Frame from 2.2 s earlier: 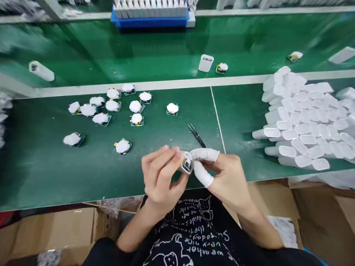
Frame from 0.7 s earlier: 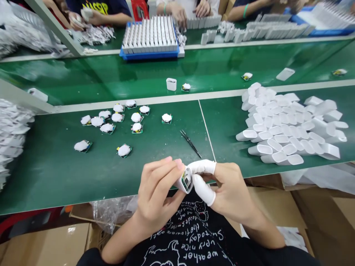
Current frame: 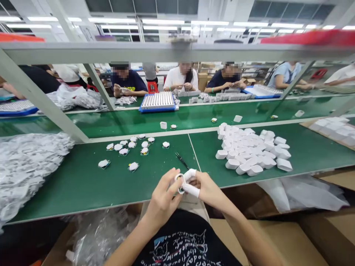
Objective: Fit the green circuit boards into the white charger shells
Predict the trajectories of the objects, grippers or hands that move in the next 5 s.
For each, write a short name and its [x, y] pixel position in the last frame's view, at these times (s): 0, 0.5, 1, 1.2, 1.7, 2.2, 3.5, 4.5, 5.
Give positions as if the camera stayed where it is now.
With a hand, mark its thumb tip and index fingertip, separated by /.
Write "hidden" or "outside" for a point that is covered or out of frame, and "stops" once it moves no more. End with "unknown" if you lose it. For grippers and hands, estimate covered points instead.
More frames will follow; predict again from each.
white charger shell: [180, 183] [187, 162] [175, 131] [172, 121] stops
white charger shell: hidden hidden [205, 144] [170, 154] [135, 157] [156, 158] [162, 158] [163, 160] [164, 160]
green circuit board: [174, 127] [174, 127] [174, 127] [174, 127] [162, 127] [171, 170] [166, 169] stops
left hand: [177, 187]/[183, 180] [189, 162]/[189, 162] [192, 129]/[190, 119] [172, 159]/[175, 157] [139, 162]/[135, 150] [161, 165]/[156, 147] [164, 165]/[160, 148] [165, 164]/[158, 149] [166, 166]/[160, 151]
right hand: [181, 188]/[183, 185] [203, 170]/[199, 171] [211, 145]/[198, 147] [170, 144]/[167, 145] [151, 126]/[152, 127] [162, 158]/[160, 150] [159, 163]/[163, 143] [169, 169]/[165, 150] [167, 167]/[163, 153]

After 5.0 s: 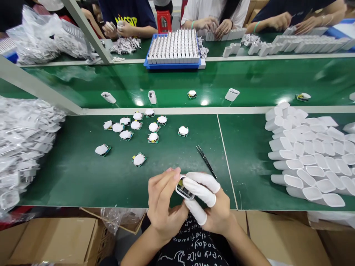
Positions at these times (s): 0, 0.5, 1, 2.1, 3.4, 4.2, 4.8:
white charger shell: [185, 188] [183, 187] [155, 172] [166, 199] [174, 209] [179, 195] [177, 194]
green circuit board: [184, 190] [182, 189] [157, 173] [174, 201] [180, 209] [184, 194] [184, 194]
black tweezers: [206, 161] [206, 161] [206, 161] [189, 191] [183, 204] [209, 163] [209, 163]
green circuit board: [192, 94] [192, 94] [174, 92] [175, 116] stops
right hand: [189, 198]/[185, 182] [190, 201]/[191, 186] [169, 96]/[171, 90] [208, 204]/[197, 197] [203, 212]/[188, 207] [183, 196]/[176, 188] [185, 195]/[173, 189]

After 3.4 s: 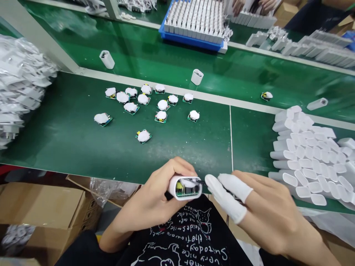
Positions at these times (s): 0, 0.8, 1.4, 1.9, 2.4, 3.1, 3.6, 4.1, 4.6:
white charger shell: [185, 188] [191, 175] [186, 174] [216, 172] [215, 143] [222, 166] [197, 163] [229, 84] [222, 80]
green circuit board: [187, 189] [195, 175] [192, 176] hidden hidden hidden hidden hidden hidden
black tweezers: [204, 183] [220, 151] stops
left hand: [192, 193]/[192, 182] [189, 180]/[191, 156] [186, 180]/[190, 161] [223, 174]/[223, 150] [196, 157]/[199, 144] [244, 198]/[244, 141] [193, 142]/[223, 149] [192, 143]/[194, 120] [208, 157]/[215, 154]
right hand: [227, 192]/[207, 187] [199, 176]/[197, 166] [197, 176]/[189, 168] [221, 162]/[214, 154] [228, 145]/[230, 140] [234, 150]/[218, 146] [210, 149]/[203, 141] [222, 75]/[227, 72] [268, 116]/[271, 115]

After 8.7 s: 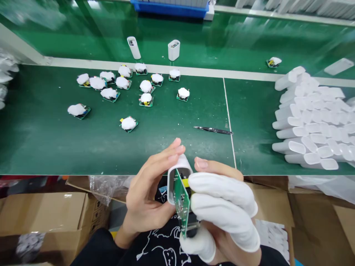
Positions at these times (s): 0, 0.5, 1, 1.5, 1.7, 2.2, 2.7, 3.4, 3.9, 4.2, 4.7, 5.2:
white charger shell: hidden hidden hidden hidden hidden hidden hidden [161, 140] hidden [162, 143] [231, 79] [209, 77]
green circuit board: hidden hidden [179, 252] [188, 193] [186, 178] [187, 168] [176, 162] [171, 152] hidden hidden hidden hidden
left hand: [183, 186]/[184, 158] [183, 220]/[180, 186] [182, 216]/[181, 186] [191, 191]/[185, 185] [187, 175]/[173, 170] [189, 165]/[177, 161] [179, 161]/[163, 156] [173, 154]/[158, 148] [185, 148]/[176, 130] [175, 143]/[174, 123] [160, 136]/[160, 125] [193, 139]/[185, 104]

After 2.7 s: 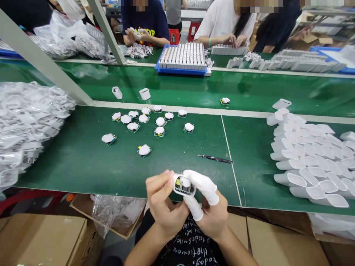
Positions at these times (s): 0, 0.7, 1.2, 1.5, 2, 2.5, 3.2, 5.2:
white charger shell: [184, 185] [178, 170] [183, 170] [178, 172] [221, 127] [203, 132] [162, 132] [158, 88]
green circuit board: [184, 185] [180, 177] hidden hidden hidden hidden hidden hidden
green circuit board: [225, 101] [225, 101] [225, 101] [225, 101] [225, 101] [225, 101] [225, 101] [222, 132]
left hand: [186, 185]/[175, 180] [181, 179]/[171, 173] [191, 175]/[185, 161] [183, 170]/[184, 155] [171, 163]/[172, 154] [198, 167]/[191, 142] [188, 156]/[176, 130] [149, 165]/[151, 147]
right hand: [186, 193]/[188, 175] [182, 186]/[184, 173] [194, 168]/[193, 160] [190, 163]/[182, 165] [222, 136]/[222, 134] [216, 141]/[214, 137] [184, 143]/[181, 144] [219, 135]/[216, 131]

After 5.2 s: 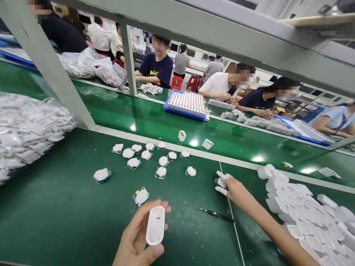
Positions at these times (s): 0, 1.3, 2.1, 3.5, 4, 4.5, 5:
white charger shell: [155, 225] outside outside [211, 218] [230, 196] [224, 245] [225, 262]
green circuit board: [221, 182] hidden outside [226, 220] [232, 195] hidden hidden
left hand: [160, 241]/[158, 206] outside/[212, 256] outside/[203, 255] [200, 239]/[206, 227] [183, 226]/[190, 217] outside/[227, 224] outside/[232, 237]
right hand: [219, 185]/[215, 179] outside outside [219, 225]/[222, 217] [228, 196]/[226, 193] [233, 237]/[219, 224] [233, 245]/[224, 238]

